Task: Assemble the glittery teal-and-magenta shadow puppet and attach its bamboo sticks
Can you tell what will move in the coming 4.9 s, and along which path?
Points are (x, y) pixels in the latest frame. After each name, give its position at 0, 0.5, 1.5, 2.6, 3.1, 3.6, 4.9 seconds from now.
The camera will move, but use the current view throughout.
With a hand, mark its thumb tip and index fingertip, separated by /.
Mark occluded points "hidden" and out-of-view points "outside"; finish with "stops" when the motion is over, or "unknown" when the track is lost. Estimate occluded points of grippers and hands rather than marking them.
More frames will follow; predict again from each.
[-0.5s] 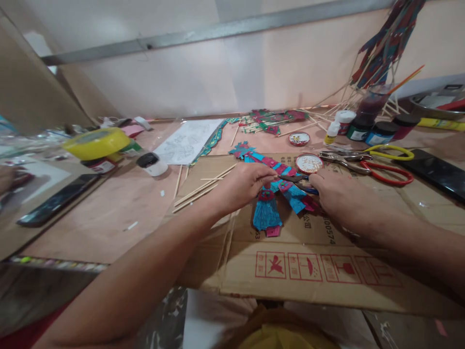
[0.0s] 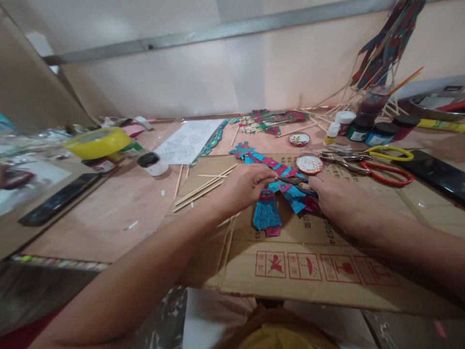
blue-handled pliers: (305, 184) (305, 184) (309, 188) (113, 199) (103, 204) (91, 209) (91, 209)
left hand: (273, 179)/(278, 181) (272, 178)/(277, 180) (237, 160)/(240, 160) unknown
right hand: (311, 194)/(306, 194) (317, 191)/(312, 193) (324, 190)/(316, 191) (78, 219)/(99, 204) unknown

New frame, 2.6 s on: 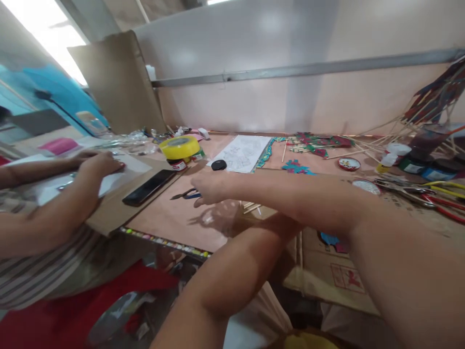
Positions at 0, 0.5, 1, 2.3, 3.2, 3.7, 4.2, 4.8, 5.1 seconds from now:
blue-handled pliers: (190, 194) (184, 197) (178, 200) stops
small round dish of fasteners: (365, 187) (365, 187) (365, 187) (366, 187) (376, 194) (384, 195) (381, 196) stops

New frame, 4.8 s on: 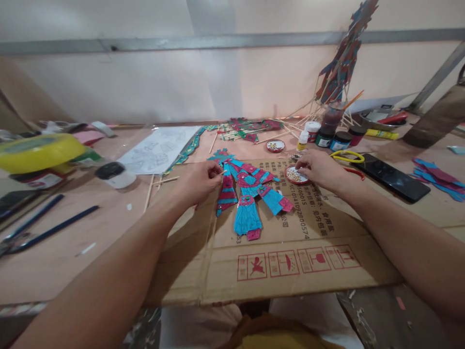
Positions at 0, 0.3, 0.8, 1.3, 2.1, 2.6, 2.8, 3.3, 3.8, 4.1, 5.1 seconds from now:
left hand: (222, 179)/(223, 180) (223, 179)/(223, 180) (225, 178)/(224, 179) (224, 179)/(224, 179) (225, 178)/(224, 179) (223, 172)/(225, 176) (227, 168)/(225, 175) (252, 150)/(250, 162) (266, 167)/(263, 180) (264, 171)/(261, 183) (259, 168)/(253, 180)
right hand: (300, 169)/(296, 172) (296, 169)/(295, 174) (296, 168)/(293, 171) (297, 170)/(298, 171) (302, 166)/(301, 168) (297, 162)/(294, 166) (292, 158)/(291, 162) (271, 145)/(270, 150) (266, 163)/(263, 167) (265, 167)/(262, 170) (259, 168)/(259, 168)

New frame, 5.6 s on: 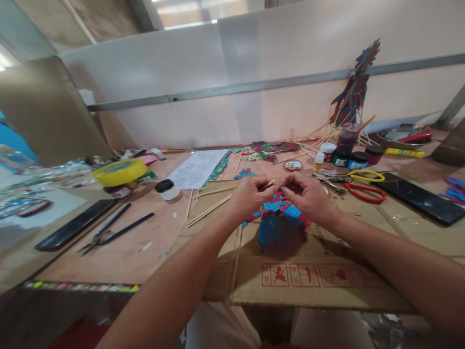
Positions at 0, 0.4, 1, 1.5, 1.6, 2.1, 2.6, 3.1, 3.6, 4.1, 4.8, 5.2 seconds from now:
left hand: (280, 188)/(273, 198) (277, 183)/(279, 194) (280, 188)/(285, 193) (280, 188)/(285, 191) (280, 188)/(285, 191) (279, 188)/(286, 188) (273, 190)/(278, 190) (278, 188)/(287, 185) (278, 189)/(286, 189) (278, 189)/(284, 193) stops

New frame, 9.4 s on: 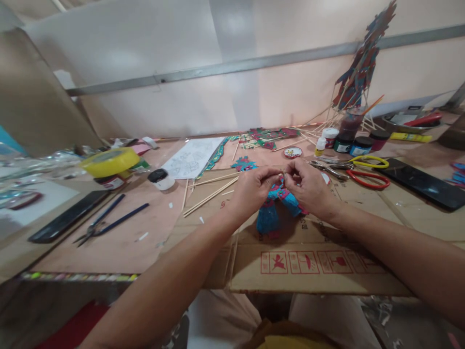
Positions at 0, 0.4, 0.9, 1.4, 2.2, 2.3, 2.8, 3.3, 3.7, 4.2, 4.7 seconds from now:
left hand: (278, 178)/(286, 177) (277, 178)/(285, 178) (277, 179)/(286, 178) (279, 180)/(285, 179) (279, 180)/(287, 179) (278, 180)/(286, 179) (276, 181)/(285, 182) (277, 181)/(286, 180) (277, 179)/(280, 185) (278, 182)/(283, 184) (280, 180)/(287, 182)

